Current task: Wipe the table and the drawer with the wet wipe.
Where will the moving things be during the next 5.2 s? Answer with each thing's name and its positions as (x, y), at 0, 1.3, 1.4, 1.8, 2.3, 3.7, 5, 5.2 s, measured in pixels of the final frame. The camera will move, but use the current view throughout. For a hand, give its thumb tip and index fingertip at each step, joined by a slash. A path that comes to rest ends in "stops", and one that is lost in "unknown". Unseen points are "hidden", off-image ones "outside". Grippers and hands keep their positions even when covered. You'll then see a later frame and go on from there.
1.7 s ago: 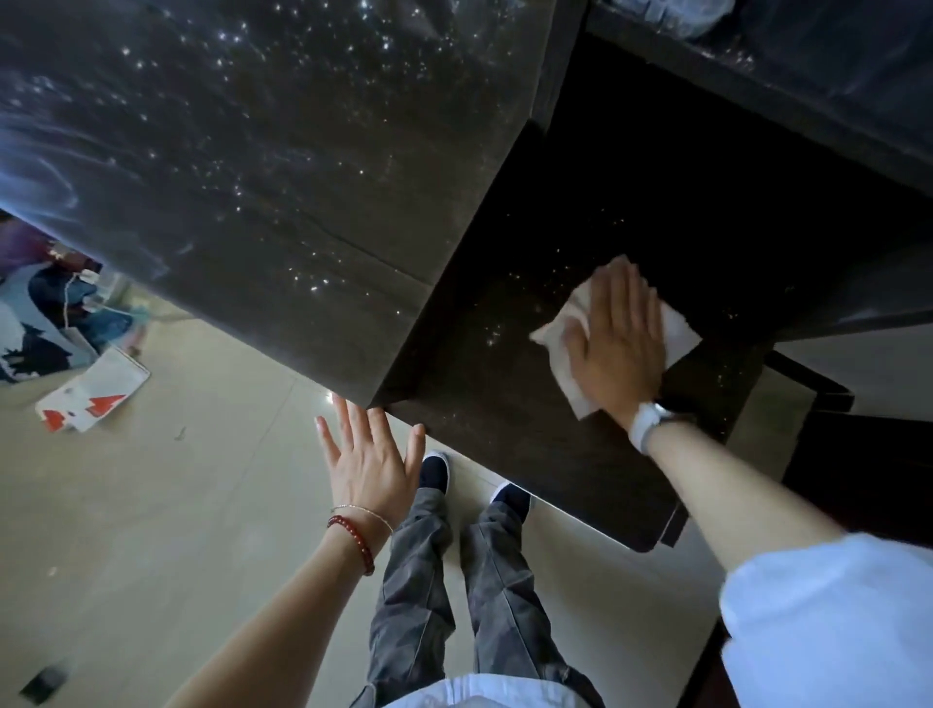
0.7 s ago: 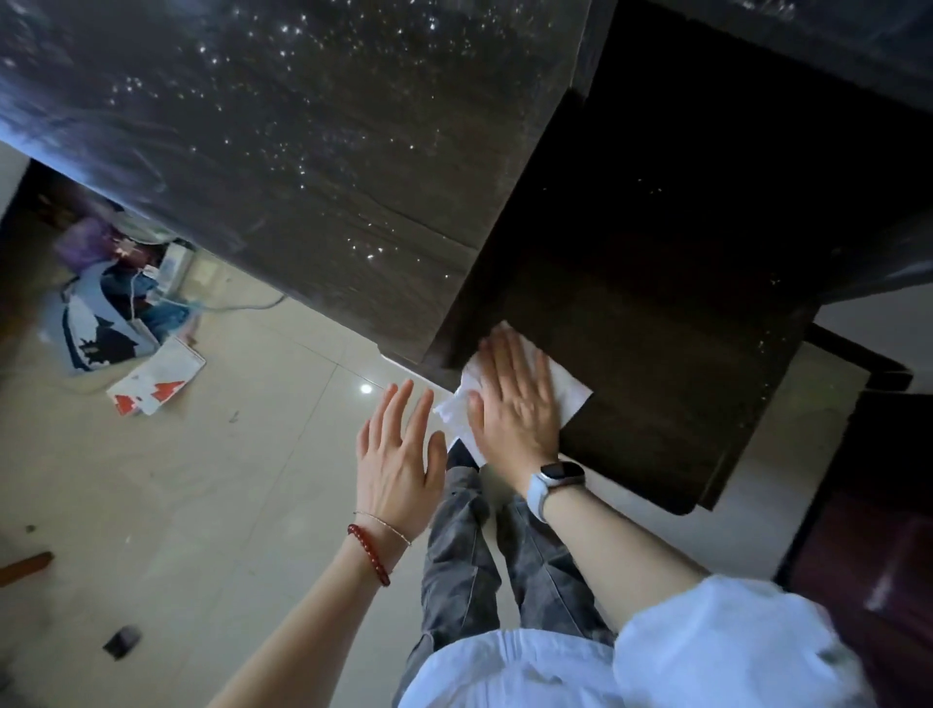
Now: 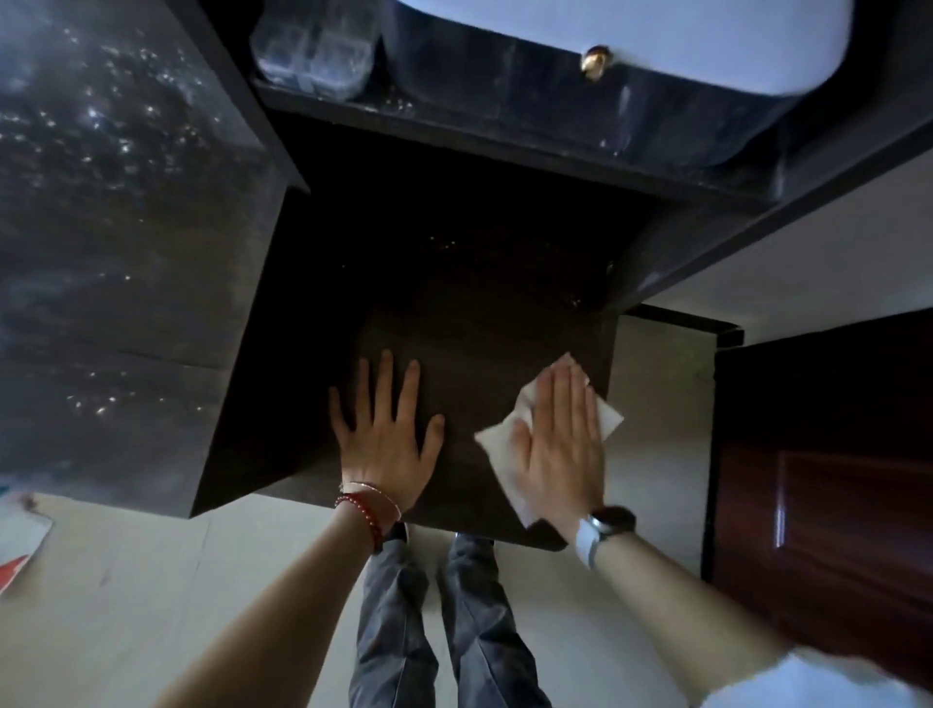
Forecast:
white wet wipe: (547, 435) (407, 281) (430, 284) (387, 307) (383, 359) (531, 461) (346, 514) (177, 409)
left hand: (438, 414)/(407, 362) (388, 401)/(349, 360) (388, 401)/(349, 360) (379, 416)/(345, 378) (340, 456)/(327, 416) (397, 451)/(374, 400) (169, 542)/(223, 484) outside
right hand: (523, 412)/(551, 370) (382, 327)/(361, 277) (412, 321)/(390, 274) (366, 350)/(345, 308) (362, 406)/(336, 364) (492, 499)/(497, 445) (351, 497)/(340, 441) (179, 459)/(176, 360)

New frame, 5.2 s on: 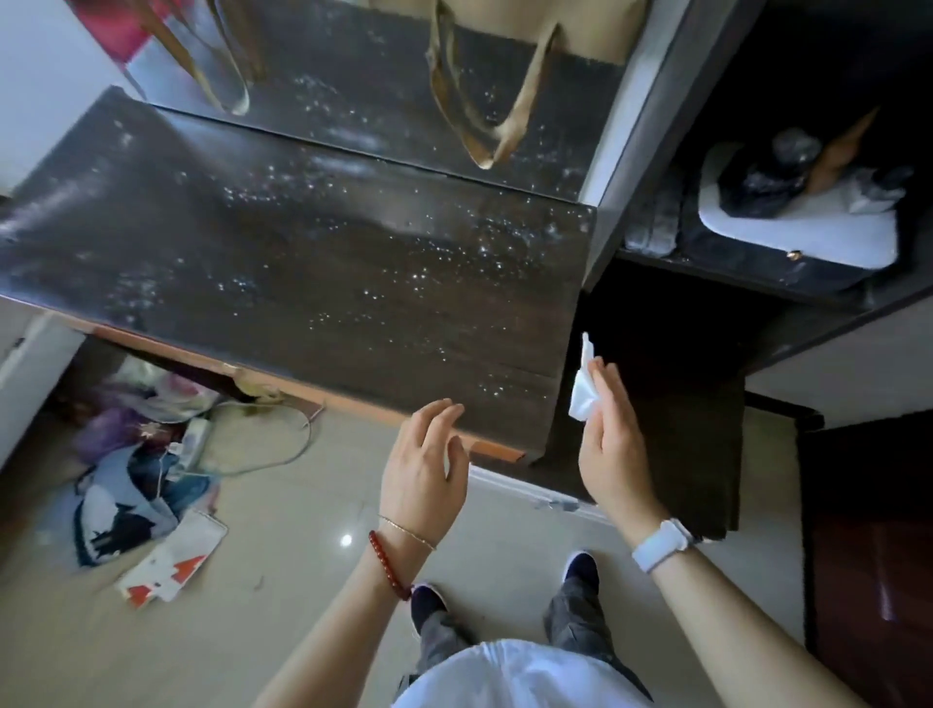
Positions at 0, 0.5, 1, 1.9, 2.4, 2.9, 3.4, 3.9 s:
white wet wipe: (586, 382) (526, 362) (543, 317) (542, 229) (567, 235) (545, 231) (415, 295) (357, 325)
left hand: (455, 433)/(461, 409) (358, 349)/(351, 317) (375, 299)/(368, 264) (385, 246)/(378, 216) (384, 244)/(378, 216) (385, 243)/(379, 214) (329, 224)/(333, 211) (289, 277)/(286, 251)
right hand: (591, 404)/(582, 362) (490, 359)/(519, 342) (506, 308)/(533, 294) (510, 209)/(548, 201) (545, 213)/(586, 201) (513, 228)/(531, 208) (389, 319)/(375, 282) (328, 349)/(312, 311)

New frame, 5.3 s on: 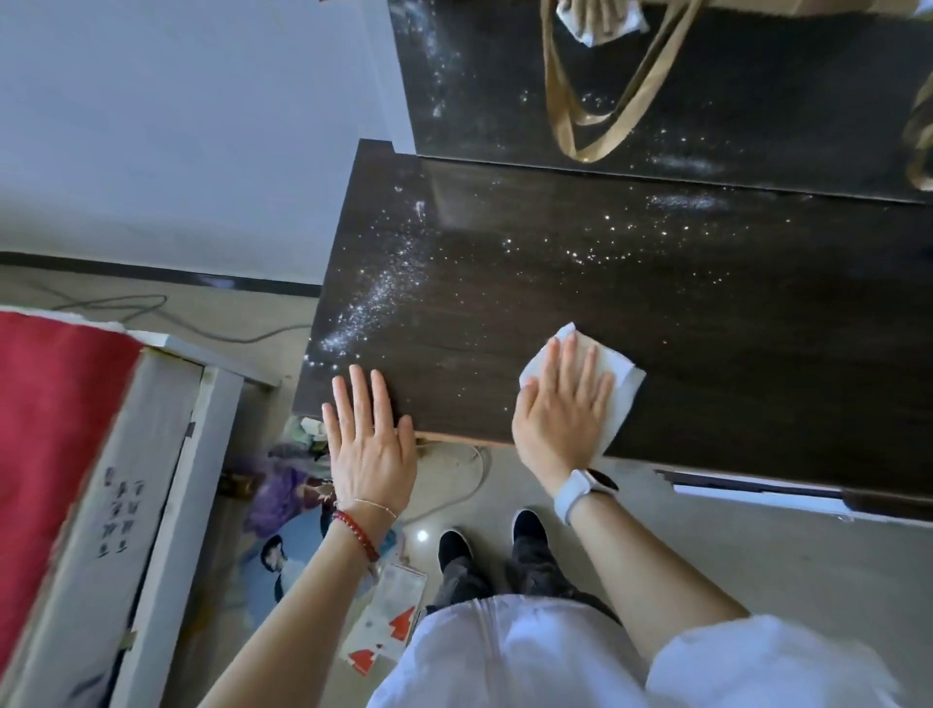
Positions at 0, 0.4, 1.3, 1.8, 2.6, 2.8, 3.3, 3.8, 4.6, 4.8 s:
white wet wipe: (583, 384) (372, 362) (373, 395) (363, 350) (543, 345) (653, 350) (604, 280) (815, 246) (786, 246) (668, 235)
left hand: (405, 414)/(370, 371) (282, 397)/(282, 365) (298, 354)/(315, 340) (301, 371)/(312, 342) (395, 358)/(382, 317) (494, 337)/(484, 291) (519, 324)/(479, 288) (519, 313)/(475, 282) (520, 315)/(476, 287) (515, 305)/(474, 277)
right hand: (533, 380)/(556, 344) (326, 368)/(344, 327) (337, 406)/(342, 366) (323, 356)/(329, 316) (512, 337)/(535, 312) (621, 335)/(650, 320) (572, 281)/(579, 251) (796, 223)/(842, 208) (764, 227)/(796, 211) (640, 223)/(669, 198)

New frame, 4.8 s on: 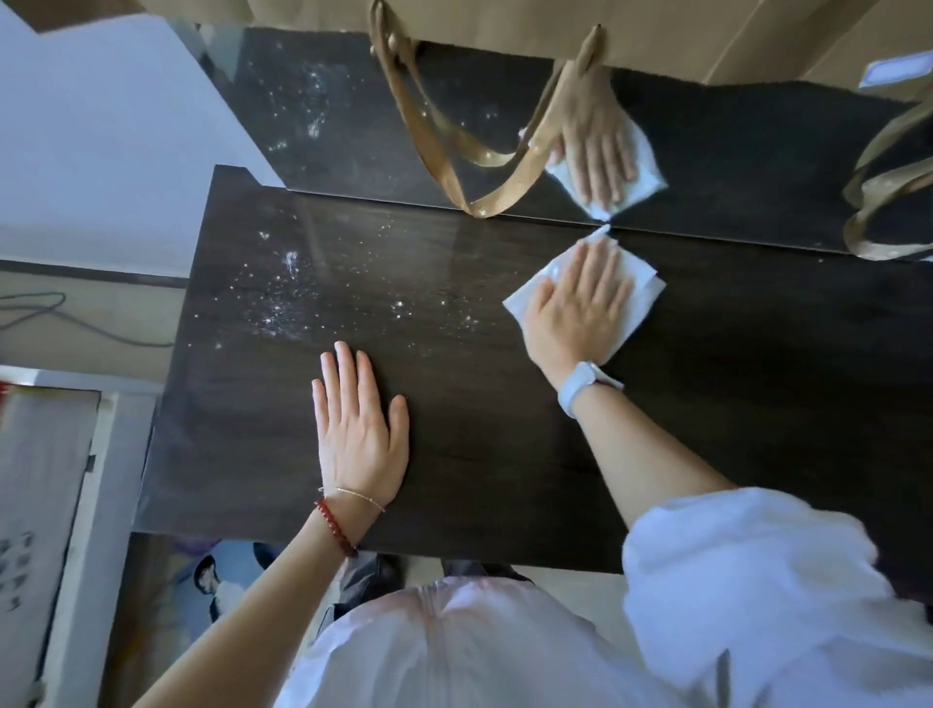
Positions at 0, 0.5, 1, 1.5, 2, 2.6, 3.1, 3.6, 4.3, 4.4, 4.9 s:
white wet wipe: (586, 293) (278, 316) (395, 262) (236, 287) (257, 303) (218, 436) (308, 427) (480, 372) (263, 463) (318, 463) (638, 503)
left hand: (399, 395)/(357, 350) (189, 412)/(154, 383) (177, 410)/(166, 382) (162, 408)/(170, 381) (113, 410)/(174, 400) (266, 460)/(260, 405) (347, 468)/(365, 418) (522, 403)/(517, 335) (318, 486)/(312, 420) (367, 499)/(368, 430) (686, 567)/(686, 496)
right hand: (553, 281)/(589, 248) (238, 327)/(254, 276) (360, 242)/(408, 212) (191, 305)/(195, 258) (217, 324)/(220, 277) (356, 399)/(367, 349) (481, 408)/(493, 361) (589, 411)/(614, 368) (541, 508)/(557, 461) (561, 536)/(576, 489) (749, 570)/(766, 525)

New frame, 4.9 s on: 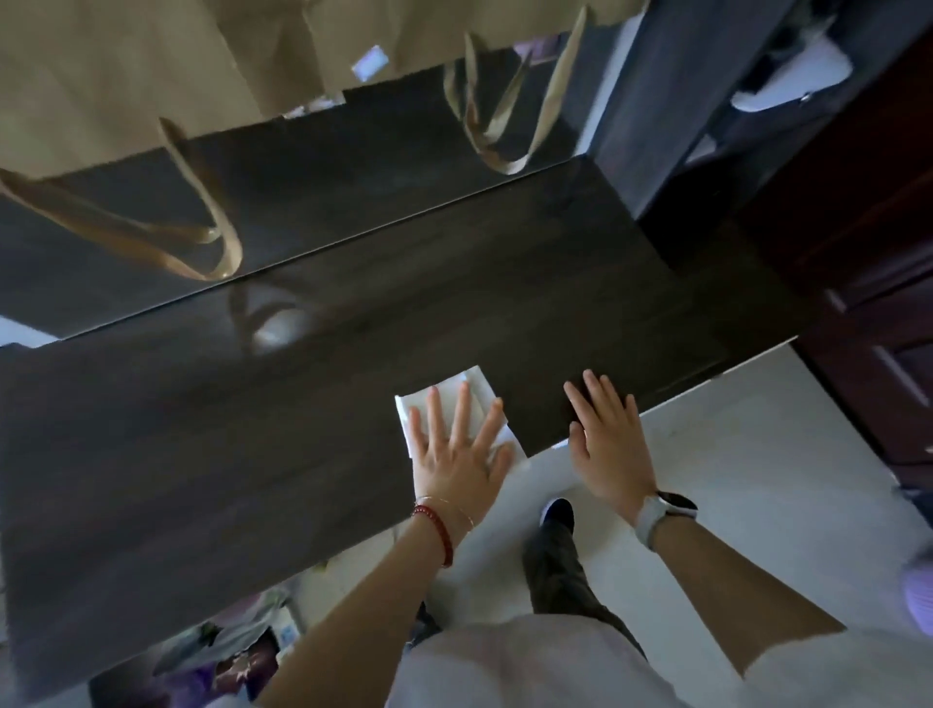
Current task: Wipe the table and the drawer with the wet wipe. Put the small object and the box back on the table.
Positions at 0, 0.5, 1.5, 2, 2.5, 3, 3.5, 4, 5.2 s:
white wet wipe: (458, 420) (517, 244) (604, 229) (619, 244) (659, 363) (647, 333) outside outside outside
left hand: (508, 444)/(494, 395) (558, 251)/(502, 211) (601, 248)/(621, 223) (625, 270)/(627, 248) (656, 394)/(668, 373) (643, 308)/(642, 308) outside outside outside
right hand: (574, 423)/(568, 384) (641, 325)/(638, 294) (637, 315)/(637, 287) (644, 315)/(639, 290) (708, 386)/(717, 348) (714, 385)/(722, 356) outside outside outside

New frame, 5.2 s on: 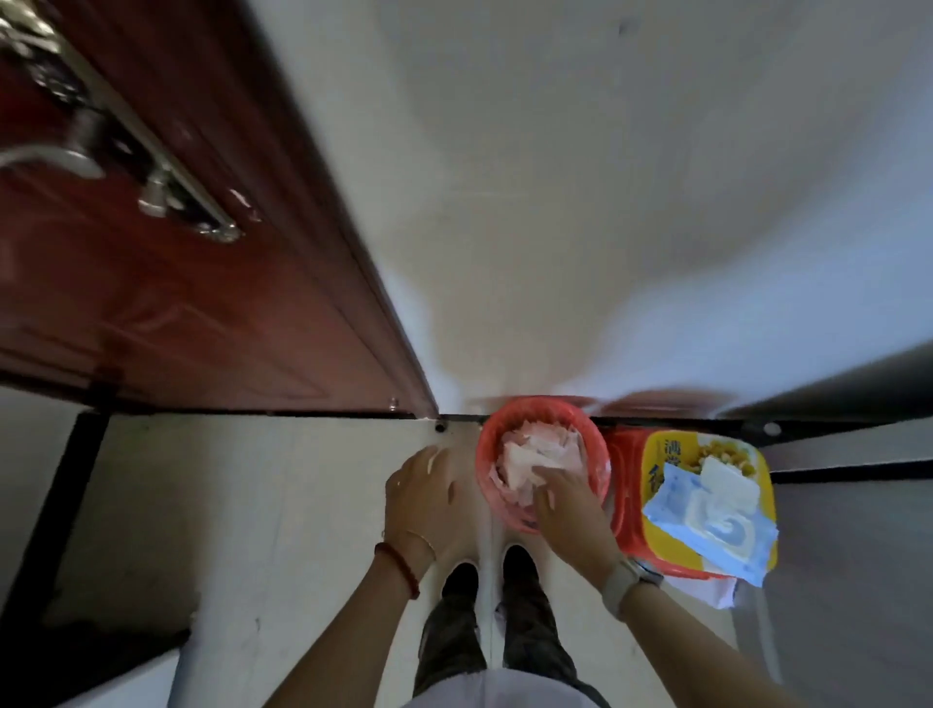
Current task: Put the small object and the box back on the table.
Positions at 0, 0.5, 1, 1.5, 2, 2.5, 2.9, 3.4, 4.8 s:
left hand: (454, 475)/(450, 446) outside unknown
right hand: (537, 485)/(532, 466) (30, 672)/(64, 650) unknown

